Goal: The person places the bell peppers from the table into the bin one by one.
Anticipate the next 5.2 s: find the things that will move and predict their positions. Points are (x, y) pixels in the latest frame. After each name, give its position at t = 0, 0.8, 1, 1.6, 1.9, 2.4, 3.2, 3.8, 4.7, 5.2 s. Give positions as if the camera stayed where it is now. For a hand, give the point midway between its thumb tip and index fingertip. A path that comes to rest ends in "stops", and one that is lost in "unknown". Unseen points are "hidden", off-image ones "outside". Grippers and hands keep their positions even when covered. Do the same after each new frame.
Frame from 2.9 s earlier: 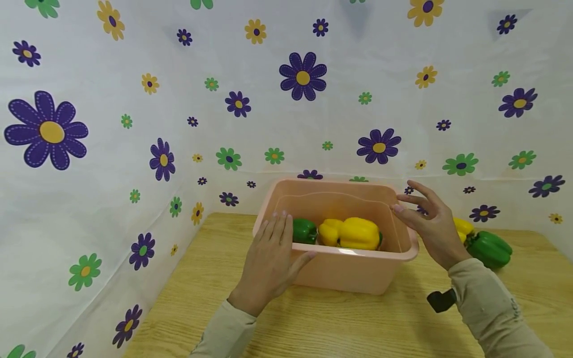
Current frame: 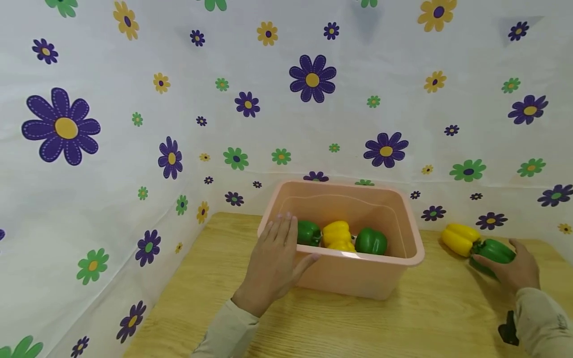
green bell pepper: (492, 257) (493, 256) (494, 257) (507, 248) (507, 228) (493, 200) (460, 179) (421, 191) (409, 199) (410, 200)
right hand: (473, 240) (474, 244) (475, 245) (490, 239) (490, 221) (476, 194) (446, 176) (409, 189) (399, 196) (398, 196)

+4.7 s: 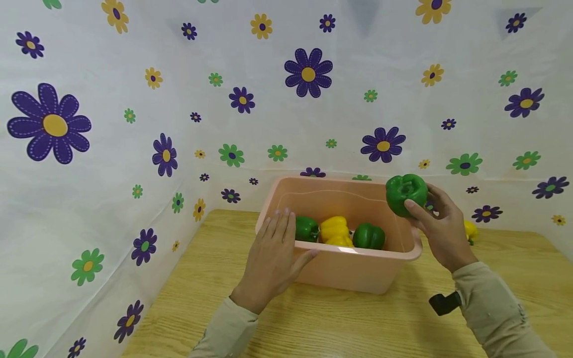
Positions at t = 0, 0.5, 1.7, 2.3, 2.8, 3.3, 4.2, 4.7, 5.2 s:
green bell pepper: (406, 195) (407, 195) (404, 195) (358, 233) (337, 243) stops
right hand: (397, 192) (396, 192) (393, 193) (393, 192) (392, 192) (421, 177) (444, 214) (443, 224) (443, 223)

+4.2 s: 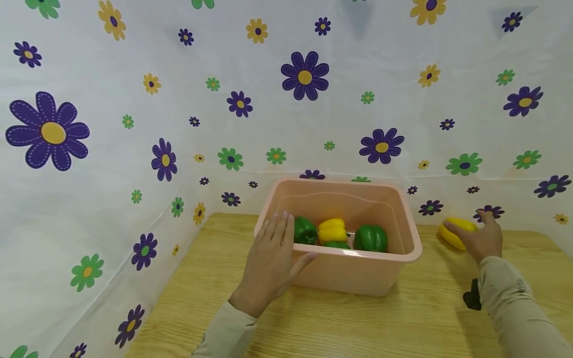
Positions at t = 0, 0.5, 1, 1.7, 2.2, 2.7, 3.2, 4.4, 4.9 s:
yellow bell pepper: (457, 233) (458, 232) (456, 231) (462, 236) (466, 212) (470, 194) (458, 181) (398, 196) (395, 198)
right hand: (444, 214) (444, 224) (444, 224) (448, 226) (451, 208) (455, 191) (442, 178) (388, 193) (385, 194)

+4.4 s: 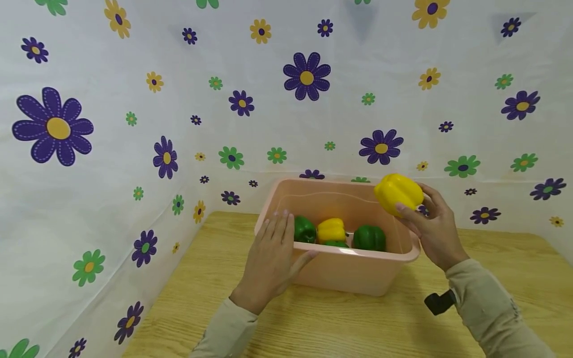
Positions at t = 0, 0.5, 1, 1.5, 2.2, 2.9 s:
yellow bell pepper: (398, 195) (395, 197) (349, 231) (365, 237) stops
pink plastic bin: (338, 237) (338, 237) (338, 237) (338, 237) (349, 238) (353, 239)
right hand: (387, 193) (385, 194) (382, 195) (383, 197) (393, 206) (401, 211)

